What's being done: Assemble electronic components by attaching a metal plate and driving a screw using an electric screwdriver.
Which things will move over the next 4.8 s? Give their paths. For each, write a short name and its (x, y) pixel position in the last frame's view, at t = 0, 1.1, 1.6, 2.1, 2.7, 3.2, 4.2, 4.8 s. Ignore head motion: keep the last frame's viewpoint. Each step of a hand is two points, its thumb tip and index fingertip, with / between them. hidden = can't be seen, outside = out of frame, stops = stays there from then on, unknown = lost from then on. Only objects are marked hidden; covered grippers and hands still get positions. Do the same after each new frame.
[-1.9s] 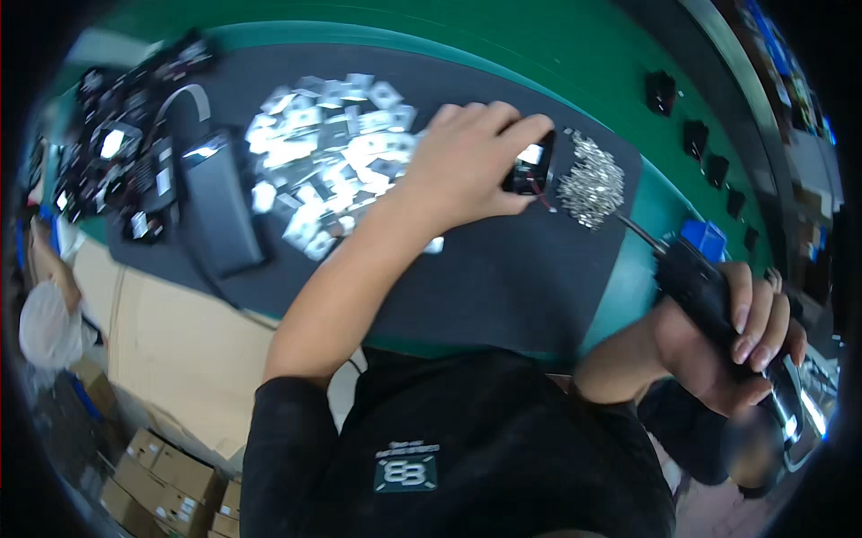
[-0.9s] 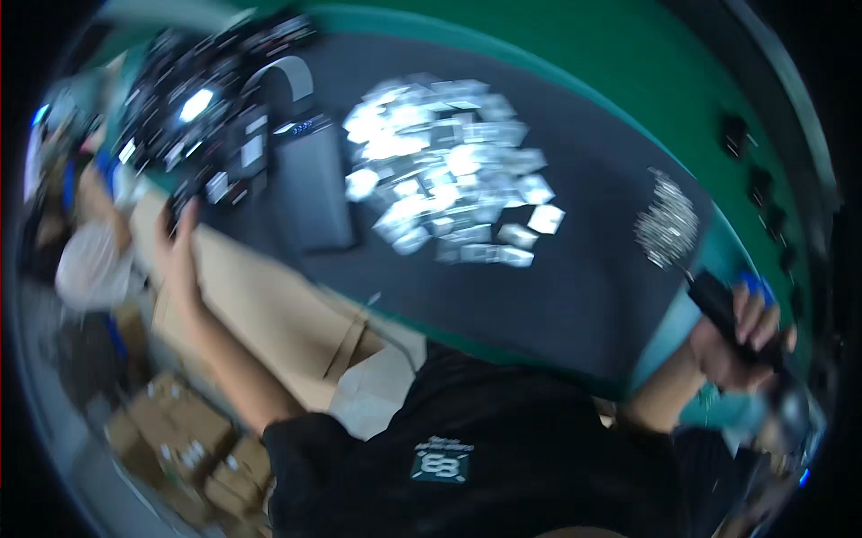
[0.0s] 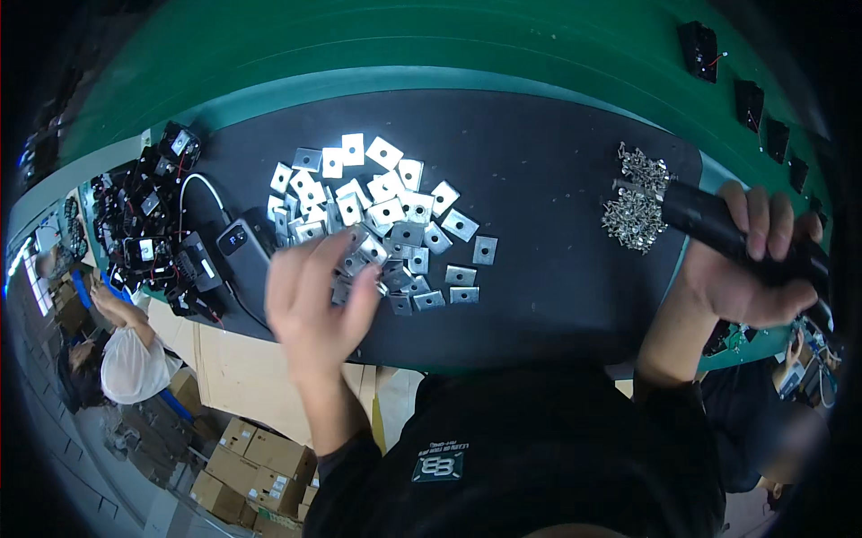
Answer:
black electric screwdriver: (748, 242) (750, 352) (752, 358) (727, 345) (729, 340) (710, 357) (707, 331) (708, 345)
black plastic electronics housing: (698, 50) (698, 50) (664, 23) (535, 180) (548, 192) stops
metal plate with hole: hidden (656, 17) (652, 13) (528, 163) (543, 185) stops
small silver screw: hidden (700, 303) (702, 323) (624, 323) (614, 312) (598, 323) (591, 303) (605, 259)
left hand: (348, 264)/(331, 243) (656, 26)/(635, 11) (655, 15)/outside (535, 165)/(532, 130) (562, 321)/(557, 296) (588, 330)/(588, 309) (581, 311)/(586, 295) (580, 350)/(578, 286)
right hand: (800, 320)/(814, 230) (742, 388)/(756, 337) (730, 399)/(750, 343) (742, 377)/(755, 317) (763, 391)/(781, 329) (753, 423)/(779, 350) (762, 396)/(780, 312) (742, 425)/(783, 351)

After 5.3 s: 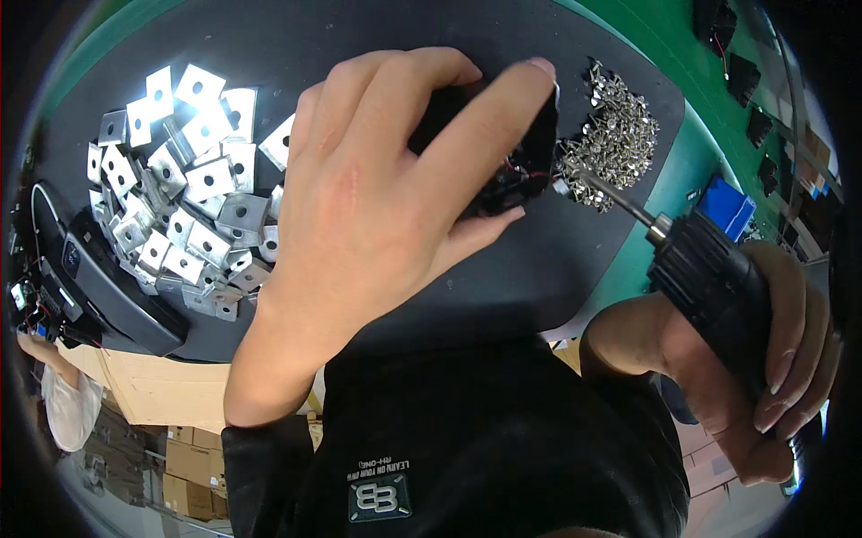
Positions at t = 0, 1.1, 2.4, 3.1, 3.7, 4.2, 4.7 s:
black electric screwdriver: (734, 323) (711, 315) (652, 288) (693, 324) (690, 332) (701, 352) (765, 244)
black plastic electronics housing: (501, 151) (476, 139) (490, 142) (497, 165) (44, 344) (41, 357) hidden
left hand: (467, 193)/(527, 85) (515, 198)/(532, 102) (531, 200)/(523, 109) (513, 224)/(543, 80) (40, 326)/(37, 341) unknown
right hand: (753, 471)/(793, 411) (758, 466)/(806, 400) (657, 500)/(731, 498) (714, 427)/(741, 390) (657, 401)/(731, 330) (647, 419)/(730, 383) (801, 321)/(831, 267)

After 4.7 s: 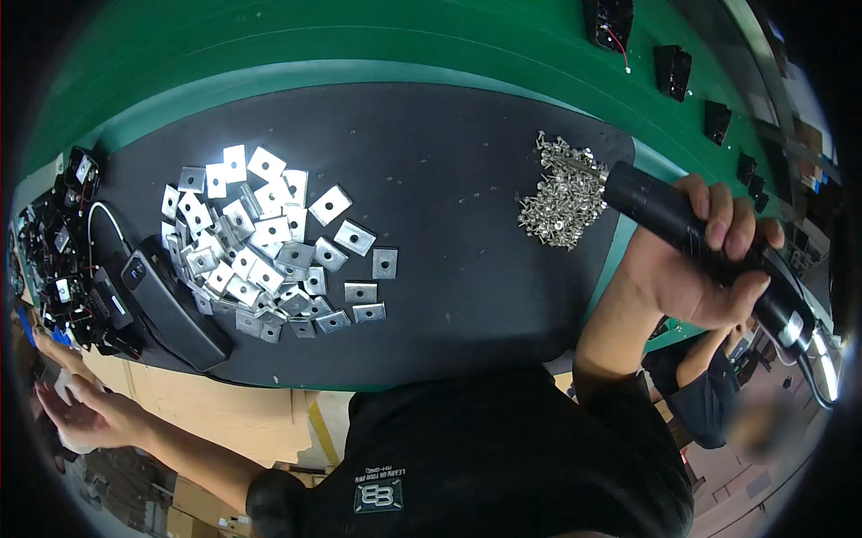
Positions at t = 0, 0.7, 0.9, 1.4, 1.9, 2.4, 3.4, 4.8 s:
black electric screwdriver: (707, 246) (717, 259) (689, 283) (670, 321) (669, 345) (671, 337) (675, 364) (671, 389)
black plastic electronics housing: (609, 23) (609, 23) (609, 23) (609, 23) (609, 23) outside (440, 197) (440, 197)
metal plate with hole: hidden hidden hidden (446, 220) outside outside (449, 190) (449, 190)
small silver screw: hidden hidden hidden (550, 299) (581, 314) (581, 306) (555, 312) (550, 339)
left hand: (68, 370)/(39, 363) (393, 276)/(376, 243) (392, 280)/(385, 252) (444, 231)/(435, 219) outside outside (532, 333)/(532, 296) (522, 337)/(534, 316)
right hand: (760, 303)/(783, 241) (767, 352)/(795, 287) (745, 338)/(767, 273) (692, 371)/(706, 313) (643, 395)/(670, 348) (646, 392)/(670, 342) (698, 438)/(737, 379) (689, 464)/(741, 420)

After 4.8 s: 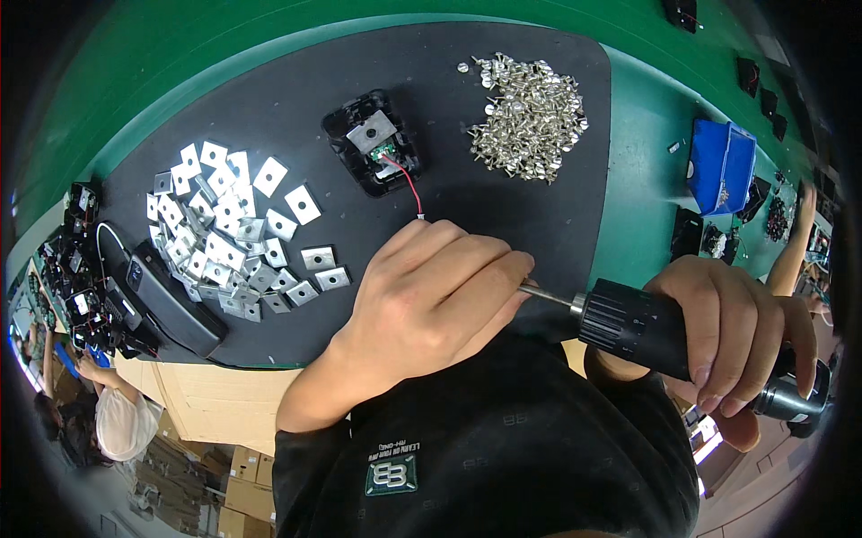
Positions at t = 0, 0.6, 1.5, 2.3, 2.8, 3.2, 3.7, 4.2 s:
black electric screwdriver: (700, 347) (696, 341) (707, 270) (628, 172) (583, 134) (577, 143) (506, 145) (695, 116)
black plastic electronics housing: (372, 143) (372, 143) (372, 143) (387, 161) (396, 157) (397, 155) (400, 151) (407, 145)
metal plate with hole: (370, 132) (370, 132) (370, 132) hidden hidden hidden hidden (402, 132)
small silver screw: (523, 285) (511, 277) hidden (389, 147) hidden hidden hidden (398, 132)
left hand: (503, 289)/(512, 261) (502, 279)/(501, 257) (505, 267)/(489, 250) (409, 202)/(383, 100) (423, 203)/(391, 105) (423, 205)/(391, 100) (421, 198)/(389, 96) (413, 200)/(378, 86)
right hand: (726, 456)/(795, 392) (721, 450)/(792, 382) (749, 348)/(745, 300) unknown

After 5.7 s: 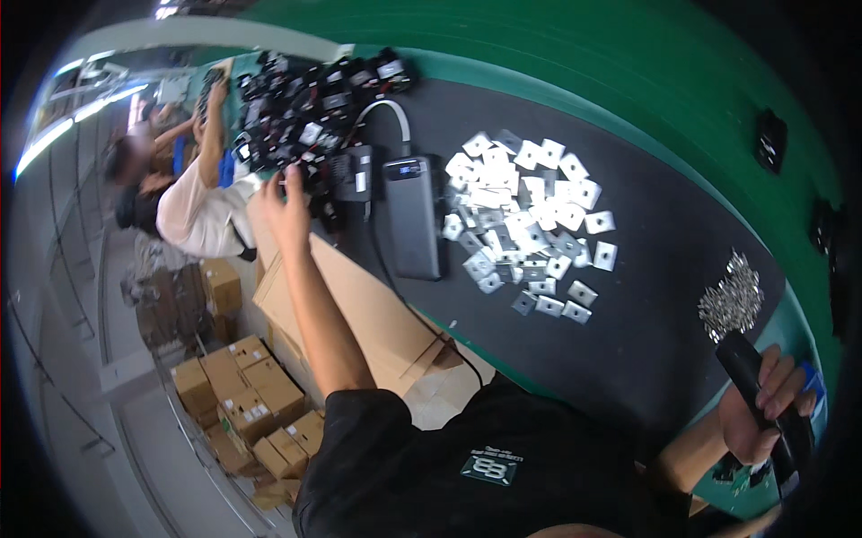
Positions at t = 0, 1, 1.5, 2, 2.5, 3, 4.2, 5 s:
black electric screwdriver: (768, 403) (759, 444) (749, 459) (751, 459) (749, 453) (731, 482) (727, 475) (746, 405)
black plastic electronics housing: (769, 140) (769, 140) (769, 140) (744, 120) (674, 286) (674, 279) (674, 279) (665, 323)
metal plate with hole: hidden (513, 187) (749, 119) (736, 108) (668, 275) (677, 278) hidden hidden
small silver screw: hidden (722, 348) (725, 365) (725, 368) (706, 368) hidden (667, 392) (684, 323)
left hand: (295, 168)/(281, 173) (515, 190)/(504, 177) (745, 120)/(737, 98) (736, 112)/(734, 88) (662, 273)/(689, 249) (676, 393)/(700, 368) (651, 384)/(715, 331) (646, 346)/(692, 302)
right hand: (764, 447)/(797, 406) (739, 497)/(778, 467) (722, 509)/(764, 487) (722, 514)/(770, 483) (734, 510)/(769, 487) unknown

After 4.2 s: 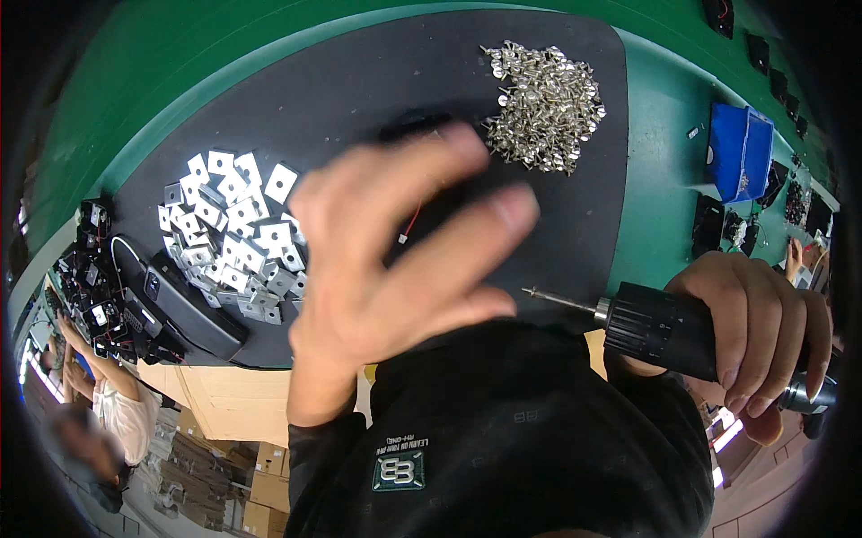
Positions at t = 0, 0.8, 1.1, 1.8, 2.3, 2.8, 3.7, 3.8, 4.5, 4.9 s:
black electric screwdriver: (707, 344) (669, 262) (662, 244) (655, 243) (640, 228) (690, 270) (702, 262) (705, 263) (759, 210) (758, 207)
black plastic electronics housing: (415, 134) (454, 207) (453, 205) (452, 201) (451, 211) (425, 196) (114, 342) (113, 338) hidden hidden
small silver screw: (531, 292) (468, 204) hidden hidden hidden hidden hidden hidden hidden hidden
left hand: (497, 301)/(510, 192) (472, 245)/(477, 157) (477, 247)/(476, 157) (482, 240)/(481, 157) (497, 242)/(477, 145) (470, 222)/(398, 118) (111, 322)/(100, 335) (112, 321)/(102, 332) (204, 316)/(192, 308) (336, 307)/(313, 287)
right hand: (748, 450)/(801, 393) (714, 411)/(806, 315) (716, 402)/(804, 299) (719, 407)/(790, 301) (673, 374)/(763, 275) (681, 333)/(728, 246) (669, 264)/(631, 238) (672, 267)/(633, 237) (791, 231)/(802, 179) (786, 225)/(799, 172)

